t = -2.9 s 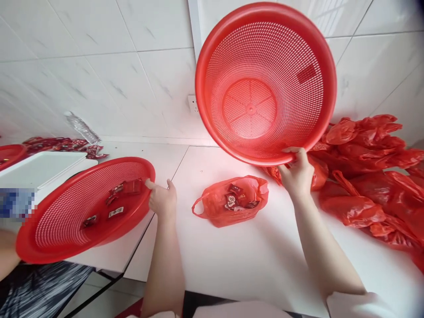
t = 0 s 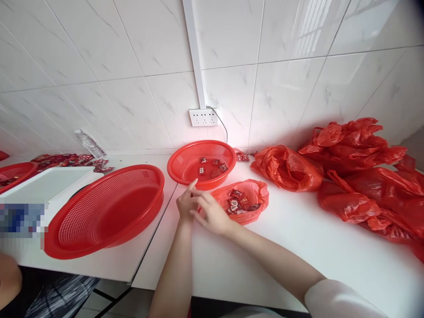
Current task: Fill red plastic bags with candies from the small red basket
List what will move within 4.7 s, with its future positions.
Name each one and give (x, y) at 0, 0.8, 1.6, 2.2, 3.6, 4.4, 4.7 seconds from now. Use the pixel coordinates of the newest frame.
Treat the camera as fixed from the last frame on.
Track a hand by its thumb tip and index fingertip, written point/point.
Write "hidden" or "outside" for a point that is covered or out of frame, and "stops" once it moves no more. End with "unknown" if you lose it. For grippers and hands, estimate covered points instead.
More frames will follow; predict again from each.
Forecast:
red plastic bag: (240, 202) (245, 204) (264, 204) (248, 190) (248, 195) (256, 191) (247, 184)
left hand: (188, 186)/(193, 185) (208, 191)/(208, 188) (263, 183)/(261, 195) (238, 166)/(251, 169) (248, 184)/(247, 180) (236, 167)/(239, 188) (219, 159)/(216, 183)
right hand: (193, 213)/(188, 202) (260, 186)/(256, 183) (261, 182)/(252, 168) (272, 168)/(275, 156) (246, 181)/(236, 174) (268, 160)/(266, 171) (285, 148)/(286, 173)

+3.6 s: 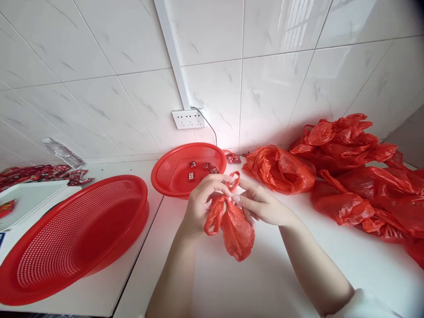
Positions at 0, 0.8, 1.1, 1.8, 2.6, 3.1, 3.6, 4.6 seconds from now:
red plastic bag: (233, 226) (242, 220) (230, 213) (245, 209) (262, 224) outside outside outside
left hand: (235, 203)/(234, 199) (221, 185)/(225, 209) (199, 177)/(198, 204) (213, 186)/(213, 202) (220, 192)/(219, 194) (214, 192)/(212, 191) (217, 195)/(217, 197) (217, 197)/(217, 199)
right hand: (233, 200)/(223, 189) (257, 174)/(255, 185) (276, 158)/(277, 187) (287, 158)/(293, 177) (277, 221)/(267, 218) outside (308, 160)/(300, 160) (270, 166)/(266, 171)

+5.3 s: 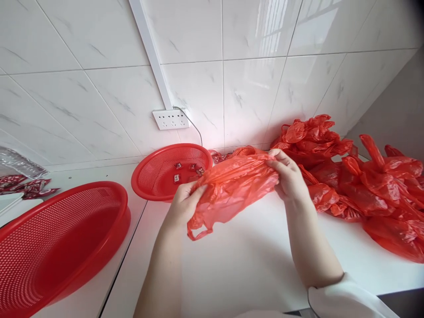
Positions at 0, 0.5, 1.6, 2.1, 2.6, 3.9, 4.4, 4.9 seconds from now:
red perforated plastic basket: (171, 171) (171, 171) (171, 171) (171, 171) (171, 171) (172, 174) (190, 162) (231, 165)
red plastic bag: (233, 187) (216, 180) (248, 191) (230, 208) (223, 228) stops
handful of wrapped candies: (178, 176) (178, 176) (178, 176) (178, 176) (178, 176) (178, 176) (200, 185) (224, 188)
dark red wrapped candies: hidden hidden hidden hidden hidden hidden (218, 169) (245, 180)
left hand: (210, 183)/(213, 191) (187, 170)/(201, 165) (223, 190)/(225, 189) (217, 222)/(218, 211) (205, 233)/(205, 222) (183, 196)/(187, 191) (200, 205)/(202, 204) (228, 220)/(232, 213)
right hand: (266, 161)/(271, 161) (256, 187)/(259, 154) (254, 165)/(243, 160) (251, 178)/(246, 176) (242, 223)/(237, 218) (213, 254)/(202, 238) (222, 202)/(216, 196) (215, 197)/(220, 184)

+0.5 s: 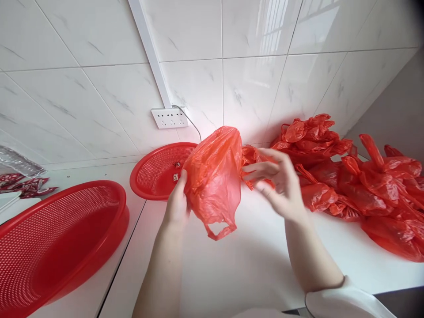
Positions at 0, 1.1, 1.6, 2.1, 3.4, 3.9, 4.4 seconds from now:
red perforated plastic basket: (166, 171) (166, 171) (166, 171) (166, 171) (171, 173) (188, 161) (230, 165)
red plastic bag: (214, 179) (247, 191) (229, 207) (221, 227) (219, 227) stops
handful of wrapped candies: (176, 175) (176, 175) (176, 175) (176, 175) (176, 175) (199, 184) (223, 187)
dark red wrapped candies: hidden hidden hidden hidden hidden (217, 169) (244, 180)
left hand: (186, 170)/(200, 165) (222, 189)/(224, 189) (215, 221)/(217, 210) (203, 232)/(204, 221) (182, 195)/(186, 191) (198, 204)/(201, 204) (227, 219)/(231, 212)
right hand: (254, 187)/(258, 153) (253, 164)/(242, 159) (251, 177)/(245, 175) (241, 222)/(236, 217) (212, 253)/(200, 237) (221, 201)/(215, 195) (214, 196)/(219, 184)

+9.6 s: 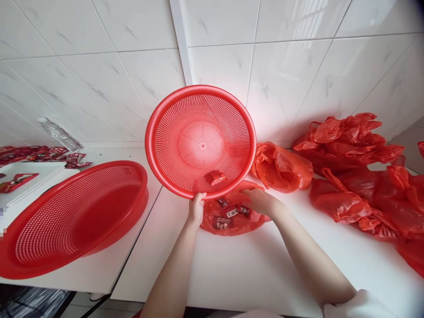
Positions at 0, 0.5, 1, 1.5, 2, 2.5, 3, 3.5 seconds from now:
red perforated plastic basket: (201, 142) (188, 134) (232, 139) (175, 145) (181, 141) (181, 140) (179, 140) (213, 140)
red plastic bag: (235, 212) (243, 204) (250, 211) stops
red and gold candy packet: (215, 178) (211, 173) (229, 190) (242, 180) (255, 174) (252, 183) (236, 193) (234, 200)
left hand: (205, 193)/(205, 189) (201, 192)/(200, 182) (216, 198)/(214, 186) (191, 188)/(190, 188) (196, 189)/(195, 181) (196, 189)/(194, 178) (196, 189)/(195, 180) (205, 191)/(215, 188)
right hand: (245, 198)/(238, 188) (254, 185)/(254, 180) (230, 207)/(223, 184) (246, 175)/(239, 184) (255, 167)/(253, 176) (251, 170)/(257, 181) (240, 187)/(240, 190) (247, 183)/(247, 173)

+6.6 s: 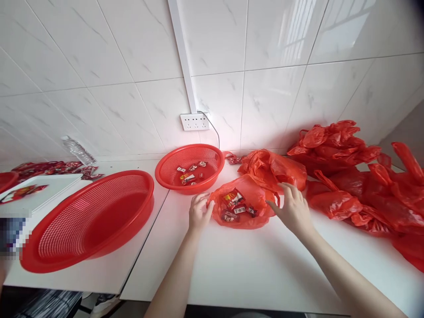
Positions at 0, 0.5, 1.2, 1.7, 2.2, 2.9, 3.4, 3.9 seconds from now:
red plastic bag: (242, 203) (235, 196) (230, 220) (229, 207) (237, 211) (233, 197) (243, 198) (245, 201)
left hand: (212, 201)/(213, 200) (202, 169)/(197, 152) (232, 180)/(239, 196) (218, 166)/(230, 164) (239, 193)/(240, 208) (214, 170)/(215, 190) (202, 171)/(196, 190) (221, 187)/(220, 189)
right hand: (269, 199)/(274, 192) (290, 162)/(288, 167) (243, 185)/(235, 181) (253, 183)/(256, 178) (240, 184)/(230, 173) (263, 158)/(258, 180) (299, 147)/(293, 166) (237, 189)/(240, 176)

